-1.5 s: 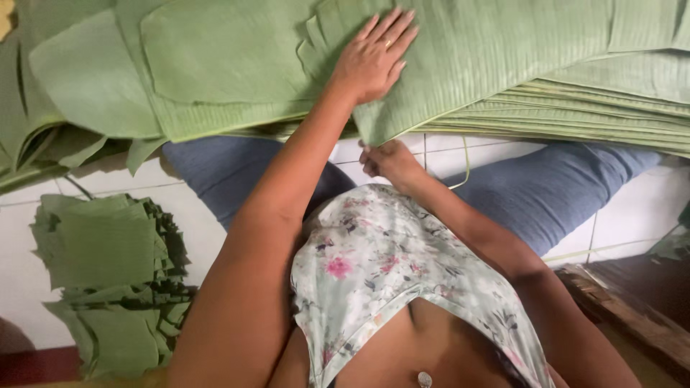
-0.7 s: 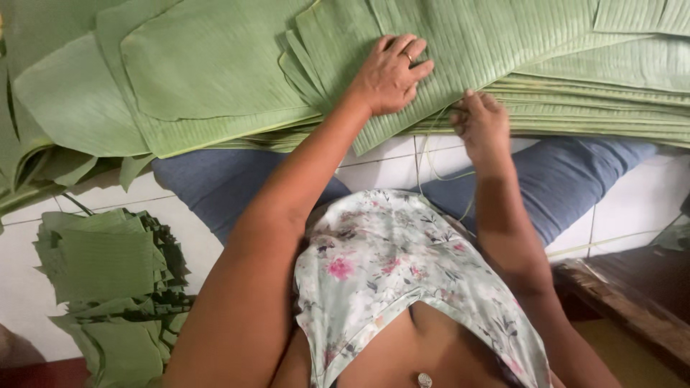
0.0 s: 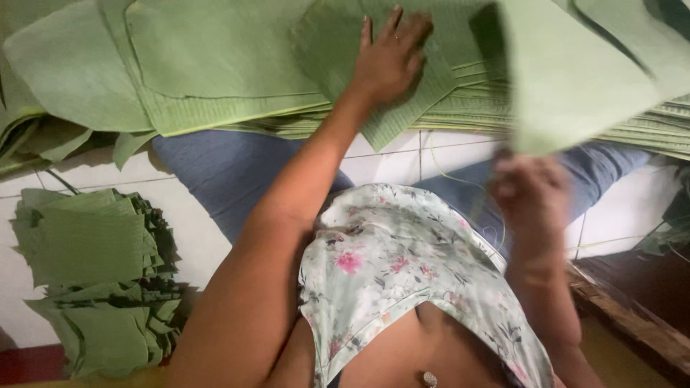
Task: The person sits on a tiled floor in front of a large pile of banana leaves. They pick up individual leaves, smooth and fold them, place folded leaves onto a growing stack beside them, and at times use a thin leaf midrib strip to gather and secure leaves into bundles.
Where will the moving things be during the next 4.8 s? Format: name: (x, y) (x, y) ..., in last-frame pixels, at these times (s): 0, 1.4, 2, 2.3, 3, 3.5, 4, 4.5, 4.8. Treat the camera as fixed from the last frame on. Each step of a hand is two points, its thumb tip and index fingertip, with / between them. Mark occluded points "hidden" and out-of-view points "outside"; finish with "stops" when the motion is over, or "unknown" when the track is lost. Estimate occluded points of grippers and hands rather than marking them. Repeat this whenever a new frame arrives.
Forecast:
long banana leaf: (577, 75) (560, 46) (572, 39) (566, 49) (520, 63) (551, 34) (533, 37) (516, 46) (528, 51)
narrow banana leaf pieces: hidden hidden (444, 57) (418, 71) (352, 54) (363, 36) (393, 42) outside (326, 40)
thin leaf midrib strip: (474, 199) (455, 181) (532, 185) (527, 173) (515, 150) (530, 139) (523, 144) (526, 150) (535, 155)
left hand: (420, 49)/(423, 15) (410, 88)/(422, 68) (431, 72)/(437, 38) (405, 26)/(418, 30) (338, 35)/(351, 26) (348, 14)/(367, 3) (370, 11)/(376, 11) outside outside
right hand: (516, 155)/(514, 168) (456, 92)/(456, 96) (453, 130)/(449, 126) (429, 137)/(425, 140) (426, 124)/(432, 119) (487, 81)/(479, 82) (412, 111)/(407, 104) (435, 118)/(428, 114) (490, 97)/(473, 105)

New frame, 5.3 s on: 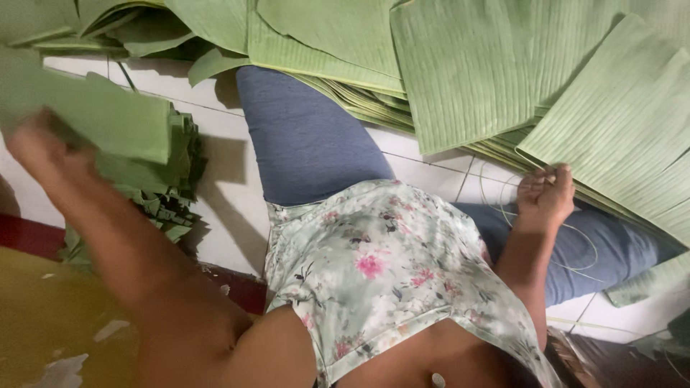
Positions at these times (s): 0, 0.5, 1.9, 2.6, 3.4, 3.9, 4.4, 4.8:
long banana leaf: (615, 124) (567, 125) (590, 140) (624, 200) (587, 225) (553, 212) (581, 210) (612, 191)
narrow banana leaf pieces: (92, 113) (125, 183) stops
narrow banana leaf pieces: hidden hidden hidden hidden (501, 144) (488, 140) (474, 136) (461, 133)
thin leaf midrib strip: (566, 232) (571, 239) (554, 240) (521, 236) (519, 254) (513, 270) (483, 236) (476, 252)
left hand: (21, 105)/(28, 87) (177, 3)/outside (479, 120)/(505, 111) (495, 141)/(526, 117) (506, 103)/(498, 99) unknown
right hand: (568, 165)/(559, 170) (509, 166)/(497, 170) (534, 163)/(521, 160) (592, 202)/(592, 213) (460, 202)/(456, 206) (474, 213)/(468, 203) (538, 209)/(527, 211) (563, 221)/(560, 202)

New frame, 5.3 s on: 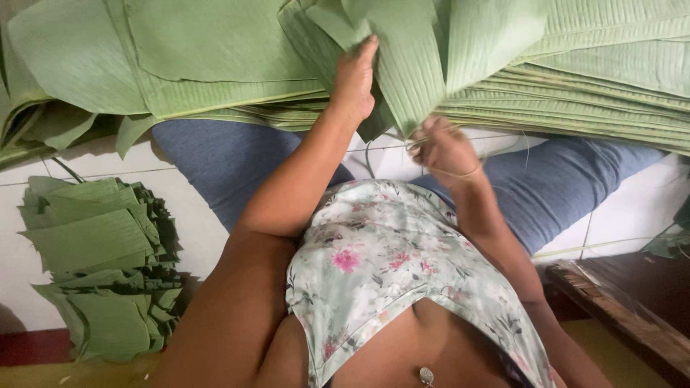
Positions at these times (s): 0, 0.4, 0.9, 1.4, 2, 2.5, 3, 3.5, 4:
long banana leaf: (491, 38) (480, 33) (449, 51) (466, 40) (411, 55) (411, 66) (394, 43) (391, 54) (437, 48)
narrow banana leaf pieces: (401, 59) (394, 55) (287, 23) (72, 192) (124, 193) stops
stack of banana leaf squares: (318, 48) (318, 48) (318, 48) (318, 48) (318, 48) (318, 48) (371, 42) (374, 41) (407, 27)
thin leaf midrib strip: (453, 172) (439, 163) (464, 146) (423, 149) hidden hidden hidden hidden hidden
left hand: (377, 35)/(382, 32) (380, 26)/(383, 22) outside (44, 195)/(34, 191) (284, 26)/outside (409, 51)/(409, 17) (369, 75)/(357, 67) (367, 98)/(367, 97) (386, 96)/(375, 94)
right hand: (436, 118)/(425, 122) (396, 134)/(391, 141) (453, 149)/(448, 145) (444, 113)/(439, 122) (424, 120)/(414, 127) (500, 138)/(485, 141) (631, 70)/(654, 49) (424, 39)/(454, 16) (460, 79)/(463, 64)

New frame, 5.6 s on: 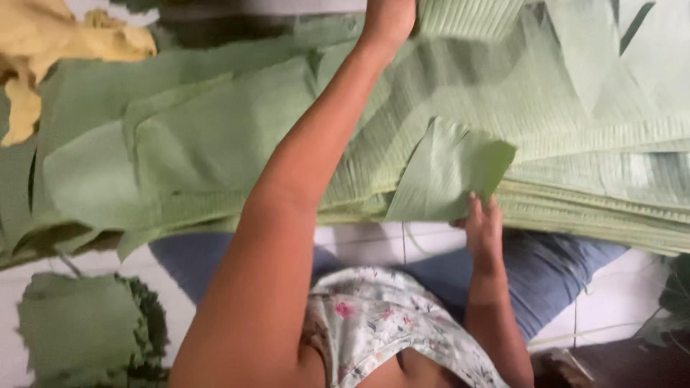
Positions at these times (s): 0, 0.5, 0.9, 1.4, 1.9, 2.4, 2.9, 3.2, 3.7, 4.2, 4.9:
long banana leaf: (453, 172) (445, 192) (468, 168) (356, 139) (345, 127) (41, 320) outside stops
long banana leaf: (464, 92) (464, 92) (464, 92) (464, 92) (464, 92) (464, 92) (464, 92) (464, 92) (411, 105) (443, 116) (467, 126)
right hand: (474, 194)/(472, 187) (457, 219)/(462, 207) (473, 204)/(476, 199) (381, 153)/(386, 144) (403, 125)/(394, 132) (417, 123)/(407, 124) (414, 127)/(405, 127) (412, 134)/(406, 135) (438, 109)/(432, 113) (449, 136)/(448, 148) (463, 178)/(465, 186)

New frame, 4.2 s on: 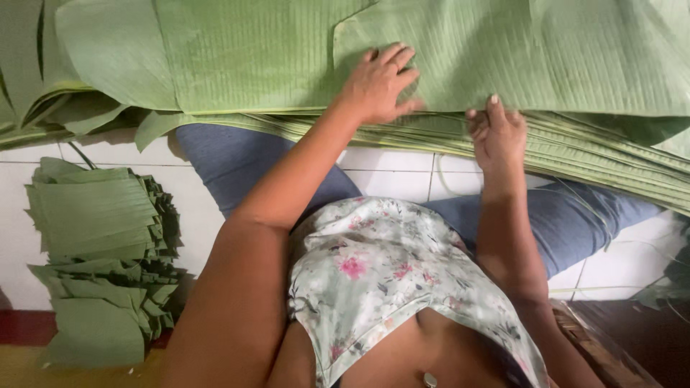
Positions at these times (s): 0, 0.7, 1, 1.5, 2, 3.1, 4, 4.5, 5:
long banana leaf: (517, 59) (543, 76) (548, 63) (532, 95) (492, 62) (537, 66) (504, 66) (524, 65) (584, 93)
left hand: (412, 98)/(413, 70) (394, 62)/(396, 32) (423, 70)/(432, 34) (417, 80)/(426, 45) (407, 37)/(396, 4) (436, 90)/(446, 58) (431, 76)/(449, 48) (426, 95)/(442, 71) (433, 89)/(441, 51)
right hand: (498, 93)/(493, 108) (503, 146)/(504, 155) (430, 115)/(431, 121) (507, 170)/(508, 174) (404, 126)/(401, 135) (506, 130)/(506, 124) (398, 140)/(398, 143) (493, 104)/(490, 107) (616, 181)/(602, 181)

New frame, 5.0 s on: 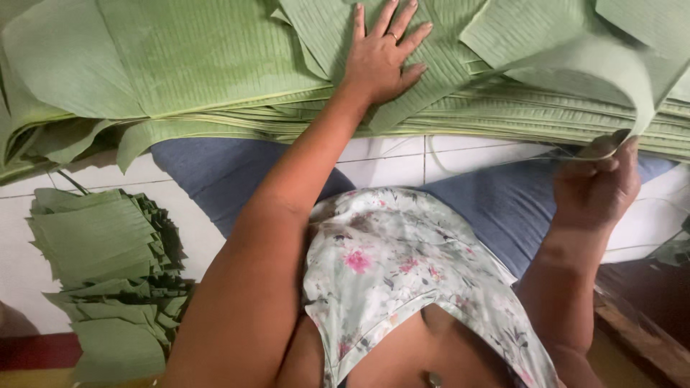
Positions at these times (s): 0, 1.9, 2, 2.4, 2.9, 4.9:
long banana leaf: (582, 54) (549, 25) (543, 20) (533, 15) (451, 34) (460, 32)
rectangular banana leaf piece: hidden (322, 54) (216, 51) (52, 224) (81, 240) (81, 240)
left hand: (424, 65)/(428, 23) (292, 70)/(288, 70) (202, 72)/(206, 101) (5, 232)/(5, 218) (192, 100)/(151, 83) unknown
right hand: (626, 139)/(611, 140) (465, 92)/(466, 94) (466, 95)/(466, 96) (481, 93)/(474, 102) (406, 114)/(400, 119) (427, 103)/(421, 105)

